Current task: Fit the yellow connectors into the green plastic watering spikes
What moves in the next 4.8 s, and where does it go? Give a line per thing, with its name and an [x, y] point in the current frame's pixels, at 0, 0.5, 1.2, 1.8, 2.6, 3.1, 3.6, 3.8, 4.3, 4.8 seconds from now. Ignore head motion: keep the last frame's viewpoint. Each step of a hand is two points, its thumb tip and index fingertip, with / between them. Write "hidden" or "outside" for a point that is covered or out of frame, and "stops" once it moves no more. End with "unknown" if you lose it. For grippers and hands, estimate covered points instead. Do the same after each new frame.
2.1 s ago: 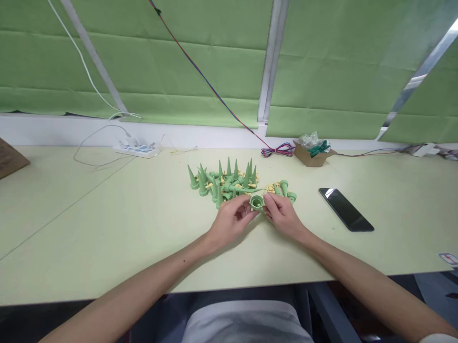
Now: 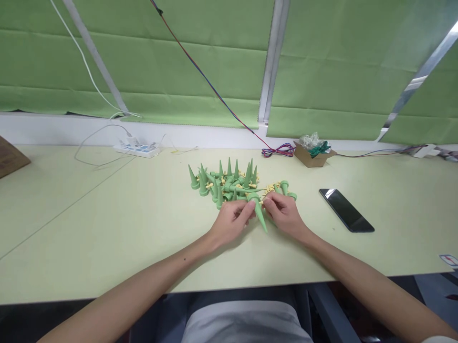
green plastic watering spike: [259, 212] [259, 213] [258, 204] [256, 203] [260, 202] [259, 210] [258, 206] [258, 204] [256, 208] [256, 203]
left hand: [255, 201]/[249, 223] [261, 209]/[250, 216] [252, 197]/[249, 218] [262, 214]/[254, 215] [252, 200]/[249, 206] [258, 204]/[250, 217] [260, 215]/[256, 206] [260, 213]/[256, 205] [254, 198]/[245, 217] [258, 205]/[254, 209]

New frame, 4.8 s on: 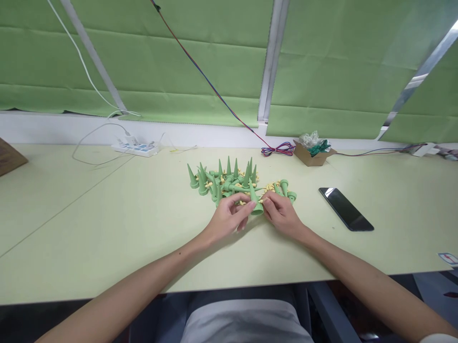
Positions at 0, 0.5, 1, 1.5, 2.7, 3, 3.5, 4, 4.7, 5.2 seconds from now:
green plastic watering spike: [255, 202] [258, 201] [259, 200] [257, 207] [260, 200] [255, 207] [255, 201] [256, 201] [256, 205] [260, 212]
left hand: [257, 204]/[253, 208] [261, 213]/[255, 207] [255, 201]/[249, 207] [255, 199]/[250, 218] [253, 197]/[251, 215] [253, 194]/[250, 222] [261, 208]/[250, 217] [260, 211]/[256, 209] [255, 197]/[253, 219] [261, 205]/[254, 216]

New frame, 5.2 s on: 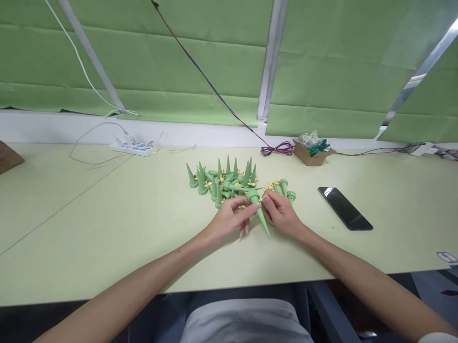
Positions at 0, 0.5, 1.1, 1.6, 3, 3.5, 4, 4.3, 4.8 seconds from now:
green plastic watering spike: [260, 212] [257, 207] [258, 203] [254, 203] [260, 210] [258, 209] [260, 201] [255, 204] [256, 203]
left hand: [261, 204]/[254, 215] [263, 216]/[257, 205] [251, 194]/[251, 218] [258, 203]/[250, 215] [258, 199]/[255, 219] [264, 214]/[258, 203] [257, 203]/[253, 206] [252, 194]/[252, 217] [258, 205]/[252, 216]

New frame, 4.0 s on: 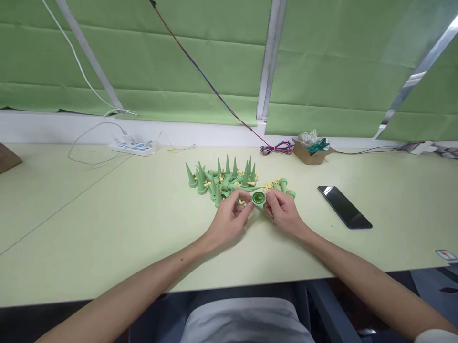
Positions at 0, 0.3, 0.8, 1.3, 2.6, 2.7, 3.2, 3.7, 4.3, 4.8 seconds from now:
green plastic watering spike: [259, 200] [255, 204] [255, 202] [256, 203] [260, 212] [258, 210] [256, 201] stops
left hand: [256, 202]/[252, 205] [252, 194]/[251, 216] [257, 204]/[252, 215] [261, 215]/[256, 210] [262, 209]/[255, 216] [263, 211]/[256, 211] [258, 208]/[256, 201] [251, 193]/[249, 219] [259, 207]/[253, 213] [258, 211]/[255, 207]

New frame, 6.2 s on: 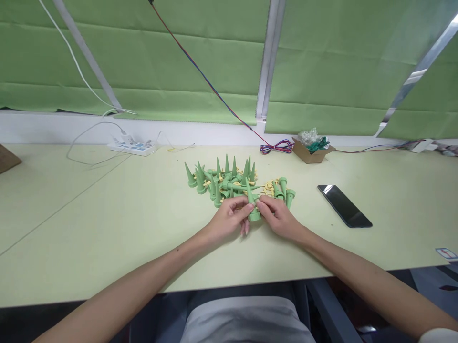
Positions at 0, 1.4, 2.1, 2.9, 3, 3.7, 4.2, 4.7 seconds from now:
yellow plastic connector: [256, 203] [256, 202] [256, 210] [255, 216] [255, 216] [254, 214] stops
left hand: [258, 204]/[249, 216] [258, 201]/[252, 215] [258, 202]/[257, 214] [259, 207]/[256, 213] [259, 207]/[256, 212] [254, 199]/[251, 213] [255, 198]/[253, 213] [261, 202]/[261, 211]
right hand: [257, 202]/[269, 215] [256, 204]/[269, 215] [246, 216]/[264, 221] [247, 224]/[265, 230] [246, 224]/[264, 230] [246, 223]/[262, 219] [246, 223]/[264, 216] [249, 215]/[266, 215]

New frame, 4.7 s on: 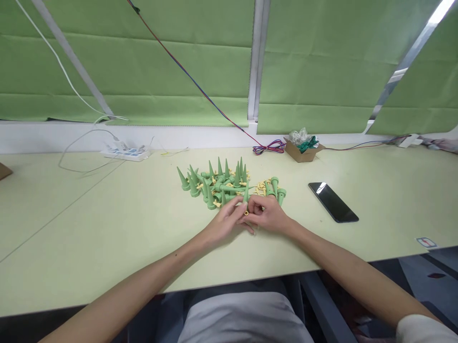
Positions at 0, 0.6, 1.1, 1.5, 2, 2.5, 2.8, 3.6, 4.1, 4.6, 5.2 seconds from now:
left hand: [250, 203]/[251, 212] [252, 213]/[251, 196] [252, 218]/[254, 197] [252, 220]/[254, 198] [250, 210]/[253, 202] [251, 208]/[257, 207] [255, 214]/[257, 202] [254, 216]/[256, 217] [253, 216]/[255, 219] [253, 216]/[254, 221] [252, 215]/[254, 212]
right hand: [240, 216]/[257, 215] [251, 210]/[249, 209] [251, 193]/[260, 214] [250, 193]/[260, 214] [250, 194]/[255, 211] [250, 194]/[259, 208] [249, 194]/[260, 207] [243, 204]/[256, 210] [243, 205]/[256, 210] [242, 208]/[255, 211] [244, 209]/[253, 209]

